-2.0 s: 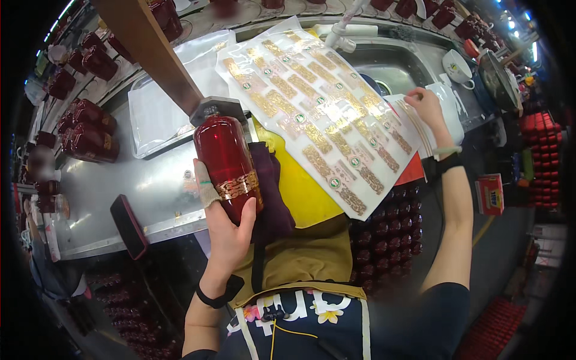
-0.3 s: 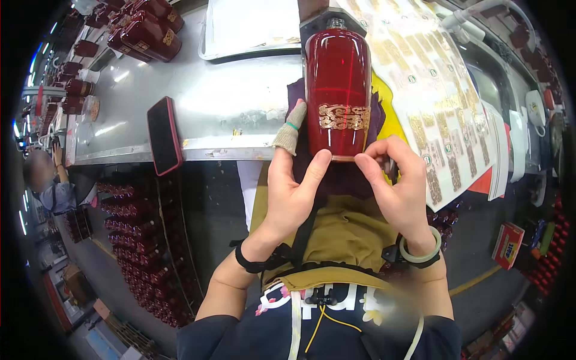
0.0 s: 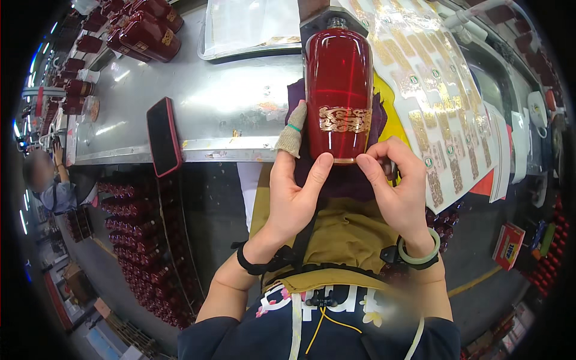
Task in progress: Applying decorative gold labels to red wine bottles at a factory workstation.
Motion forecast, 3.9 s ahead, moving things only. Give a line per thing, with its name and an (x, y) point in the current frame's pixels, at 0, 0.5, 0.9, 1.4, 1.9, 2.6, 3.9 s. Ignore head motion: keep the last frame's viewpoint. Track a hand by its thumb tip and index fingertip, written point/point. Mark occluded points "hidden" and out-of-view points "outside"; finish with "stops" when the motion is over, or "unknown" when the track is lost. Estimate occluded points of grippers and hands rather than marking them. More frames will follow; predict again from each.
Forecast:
left hand: (328, 155)/(301, 109) (319, 154)/(300, 111) (326, 165)/(327, 154) (335, 166)/(317, 132) (330, 158)/(313, 119) (328, 157)/(312, 117) (331, 164)/(302, 123)
right hand: (359, 158)/(370, 162) (358, 159)/(370, 161) (358, 159)/(371, 161) (363, 162)/(372, 162) (364, 162)/(369, 161) (365, 170)/(371, 168) (365, 162)/(371, 162)

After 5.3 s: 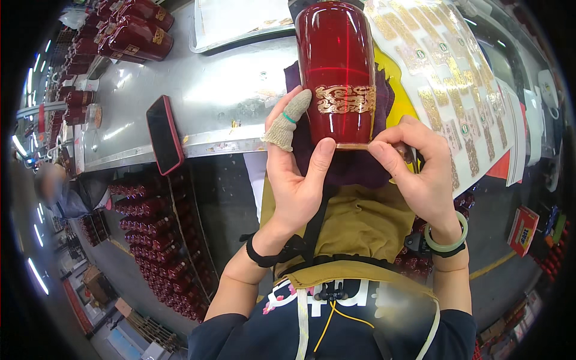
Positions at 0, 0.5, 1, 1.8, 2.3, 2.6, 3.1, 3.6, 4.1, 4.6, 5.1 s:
small dark scraper: (411, 157) (418, 150) (419, 152) (420, 147) (427, 148) (424, 146) (414, 146) (426, 155) (429, 151) (421, 149) (419, 148)
left hand: (328, 140)/(304, 97) (336, 141)/(299, 93) (327, 144)/(331, 138) (317, 144)/(312, 130) (318, 145)/(312, 128) (315, 147)/(321, 137) (324, 141)/(317, 136) (322, 144)/(311, 125) (321, 145)/(319, 125) (324, 142)/(314, 125) (334, 143)/(333, 134)
right hand: (374, 148)/(379, 147) (381, 144)/(386, 143) (381, 146)/(388, 144) (385, 141)/(394, 144) (389, 146)/(398, 146) (386, 139)/(396, 141) (379, 143)/(390, 140) (382, 151)/(393, 150) (391, 146)/(401, 145) (384, 146)/(392, 145) (380, 144)/(390, 143)

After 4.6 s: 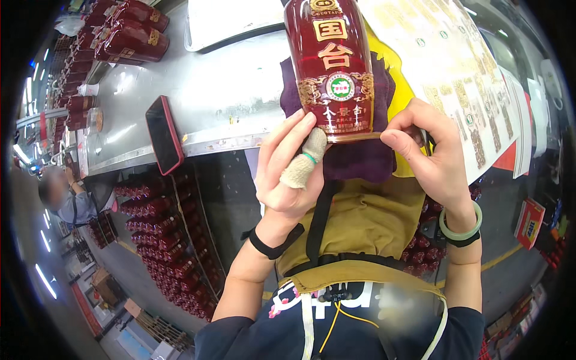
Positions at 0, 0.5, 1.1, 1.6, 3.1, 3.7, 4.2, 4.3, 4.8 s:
thin gold label strip: (354, 138) (359, 137) (366, 136) (356, 137) (357, 136) (350, 137) (352, 137) (348, 137) (358, 136)
small dark scraper: (424, 140) (422, 139) (423, 139) (422, 139) (421, 137) (417, 135) (414, 134) stops
left hand: (323, 136)/(310, 118) (332, 136)/(330, 127) (337, 137)/(335, 126) (319, 139)/(314, 123) (323, 136)/(324, 126) (330, 138)/(318, 117) (328, 134)/(321, 123) (324, 136)/(313, 121) (332, 135)/(329, 120)
right hand: (385, 138)/(394, 137) (381, 136)/(392, 134) (382, 135)/(392, 134) (383, 136)/(391, 135) (380, 133)/(390, 132) (378, 132)/(388, 131) (374, 131)/(384, 130) stops

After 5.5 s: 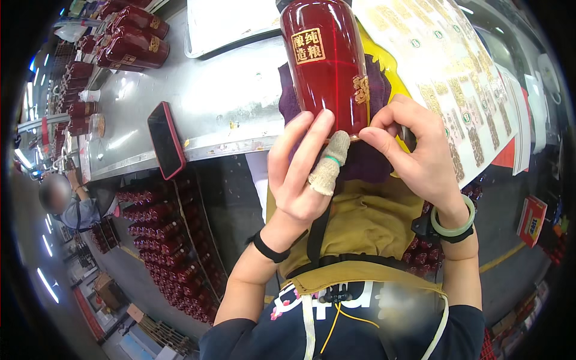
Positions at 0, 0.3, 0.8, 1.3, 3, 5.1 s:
thin gold label strip: (354, 138) (347, 138) (343, 139) (346, 139) (331, 136) (339, 140)
small dark scraper: (406, 137) (408, 130) (395, 131) (397, 130) (379, 146) (413, 14)
left hand: (330, 139)/(331, 128) (321, 138)/(313, 123) (320, 138)/(310, 123) (322, 140)/(315, 124) (320, 132)/(326, 98) (224, 79)/(281, 58)
right hand: (367, 134)/(379, 131) (367, 127)/(382, 122) (355, 133)/(369, 127) (359, 132)/(366, 123) (369, 130)/(371, 126) (410, 20)/outside

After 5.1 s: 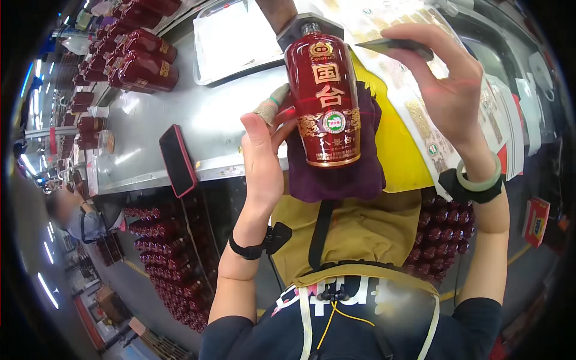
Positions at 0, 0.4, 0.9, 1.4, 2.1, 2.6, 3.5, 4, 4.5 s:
red bottle with gold decoration: (324, 97) (325, 100) (333, 141) (458, 246) (465, 267) (455, 257) hidden hidden hidden
red bottle with gold decoration: hidden hidden hidden hidden hidden hidden (116, 65) (127, 57) (90, 122)
thin gold label strip: (334, 163) (335, 164) (331, 225) hidden hidden hidden hidden hidden hidden
small dark scraper: (394, 47) (364, 169) (465, 110) (477, 260) hidden hidden hidden hidden hidden
left hand: (235, 114)/(283, 90) (244, 103)/(285, 86) (330, 148)/(330, 116) (414, 266)/(472, 198) (157, 111)/(153, 94) (112, 189)/(103, 183) (109, 94)/(98, 104) (137, 54)/(119, 60) (95, 112)/(86, 121)
right hand: (393, 52)/(386, 35) (380, 186)/(369, 179) (420, 106)/(428, 79) (476, 255)/(476, 246) (467, 271)/(466, 272) (457, 257)/(456, 258) (478, 232)/(483, 230) unknown

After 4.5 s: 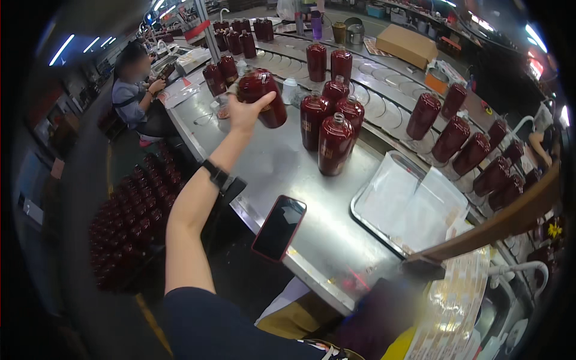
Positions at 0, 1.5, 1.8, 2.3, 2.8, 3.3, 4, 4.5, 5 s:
red bottle with gold decoration: (264, 97) (400, 299) (400, 298) (395, 294) (397, 297) (402, 295) stops
thin gold label strip: hidden hidden hidden (459, 359) (463, 357) (443, 354) (380, 334) stops
small dark scraper: hidden hidden hidden hidden hidden outside (394, 350) stops
left hand: (273, 95)/(255, 82) (410, 268)/(411, 260) (405, 265)/(405, 260) (375, 276)/(379, 261) (372, 293)/(378, 269) (371, 323)/(389, 288) (376, 328)/(384, 293) stops
right hand: outside (365, 331)/(424, 298) (370, 334)/(423, 302) (471, 342)/(475, 344) (485, 338)/(483, 340) (446, 352)/(447, 350) (383, 339)/(385, 341) stops

